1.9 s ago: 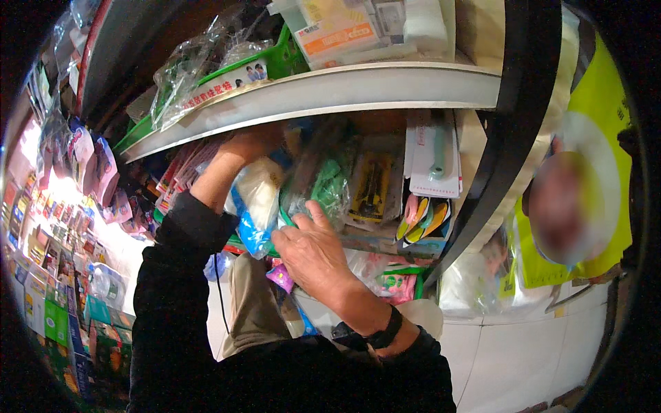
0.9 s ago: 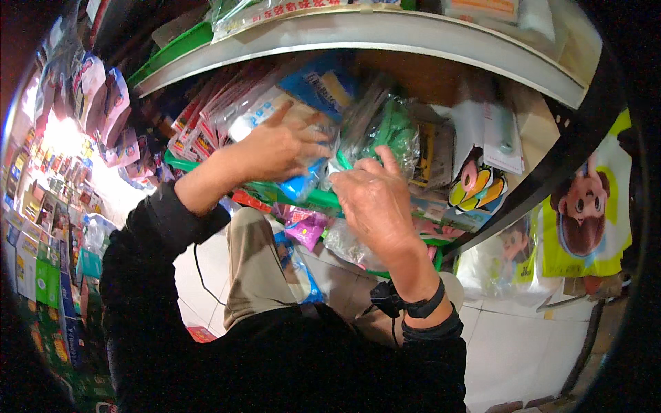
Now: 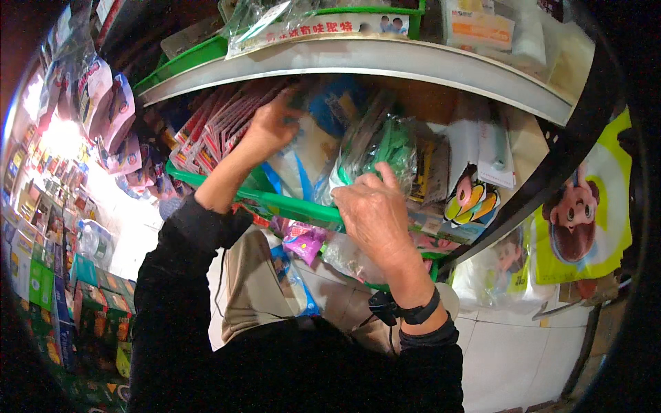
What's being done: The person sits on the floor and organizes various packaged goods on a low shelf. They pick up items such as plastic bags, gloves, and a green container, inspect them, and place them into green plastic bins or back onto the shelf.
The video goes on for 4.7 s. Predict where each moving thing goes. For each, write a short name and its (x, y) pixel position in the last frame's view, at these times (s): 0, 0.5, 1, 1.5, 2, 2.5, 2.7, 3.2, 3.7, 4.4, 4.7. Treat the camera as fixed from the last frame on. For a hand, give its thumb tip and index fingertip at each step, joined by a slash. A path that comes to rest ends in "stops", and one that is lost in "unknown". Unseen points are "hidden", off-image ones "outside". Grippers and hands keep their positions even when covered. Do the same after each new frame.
blue and white pack of rubber gloves: (308, 145) (318, 153) (322, 148) (311, 157) (311, 156) (315, 147) (315, 147) (315, 147) (319, 147) (338, 144) (325, 145)
left hand: (300, 124)/(301, 90) (332, 137)/(356, 111) (340, 121)/(352, 100) (347, 119)/(354, 105) (346, 125)/(345, 95) (340, 209)/(341, 169) (340, 216)/(343, 184) (280, 250)/(289, 243) (283, 248)/(287, 243) (298, 262)/(304, 261) (290, 267)/(292, 264)
right hand: (349, 202)/(347, 201) (349, 203)/(349, 205) (352, 203)/(349, 203) (345, 212)/(340, 203) (340, 214)/(334, 202) (307, 212)/(303, 200) (305, 196)/(301, 185) (323, 184)/(316, 173) (331, 149)/(309, 137) (330, 155)/(354, 160) (317, 179)/(338, 181)

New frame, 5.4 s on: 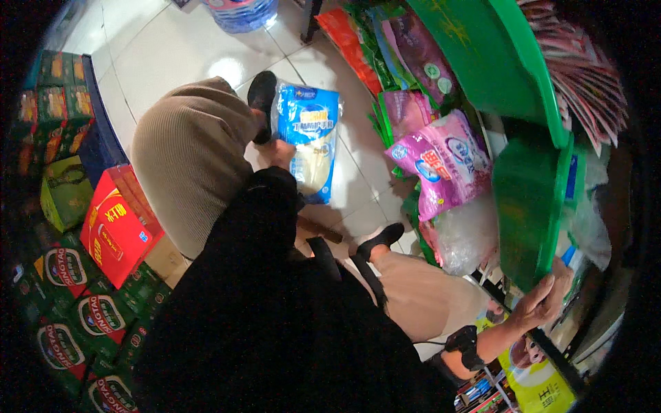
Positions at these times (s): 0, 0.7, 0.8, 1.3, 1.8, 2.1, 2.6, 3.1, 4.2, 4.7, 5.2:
blue and white pack of rubber gloves: (567, 256) (564, 263) (565, 263) (566, 262) (564, 265) (564, 265) (566, 258) (575, 223) (580, 226) (579, 224) (574, 228)
blue and white pack of rubber gloves: (308, 141) (316, 141) (317, 141) (338, 144) (337, 150) (343, 155) (328, 146) (310, 130) (369, 254) (530, 311) (567, 274)
left hand: (285, 143)/(272, 137) (300, 140)/(300, 136) (303, 141)/(304, 137) (320, 141)/(319, 136) (326, 158)/(314, 148) (338, 163)/(331, 158) (319, 151)/(313, 145) (302, 120)/(299, 117) (159, 139)/(181, 35) (618, 263)/(622, 217) (624, 234)/(621, 206)
right hand: (551, 277)/(550, 261) (550, 283)/(552, 266) (550, 283)/(552, 266) (552, 282)/(554, 265) (551, 288)/(553, 269) (551, 286)/(552, 268) (551, 272)/(549, 261) (544, 252)/(541, 259) (541, 248)/(537, 249) (542, 245)/(560, 241) (538, 255)/(560, 256)

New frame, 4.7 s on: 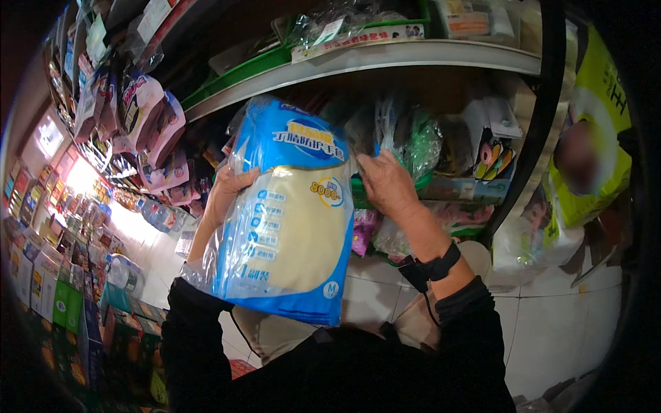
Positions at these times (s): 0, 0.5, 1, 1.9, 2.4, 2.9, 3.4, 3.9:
blue and white pack of rubber gloves: (383, 126) (383, 132) (379, 126) (381, 139) (375, 140) (377, 144) (376, 140) hidden
blue and white pack of rubber gloves: (287, 212) (300, 183) (315, 171) (319, 145) (337, 125) (342, 129) (350, 133) (355, 132)
left hand: (258, 169)/(263, 161) (292, 134)/(293, 134) (311, 115)/(318, 113) (319, 183)/(306, 165) (344, 162)/(331, 142) (338, 165)/(329, 162) (350, 176)/(346, 173) (357, 181)/(330, 134)
right hand: (367, 174)/(362, 159) (369, 179)/(368, 158) (367, 191)/(363, 149) (365, 195)/(360, 161) (365, 190)/(362, 160) (369, 190)/(366, 173) (365, 188)/(364, 176) (375, 190)/(374, 177)

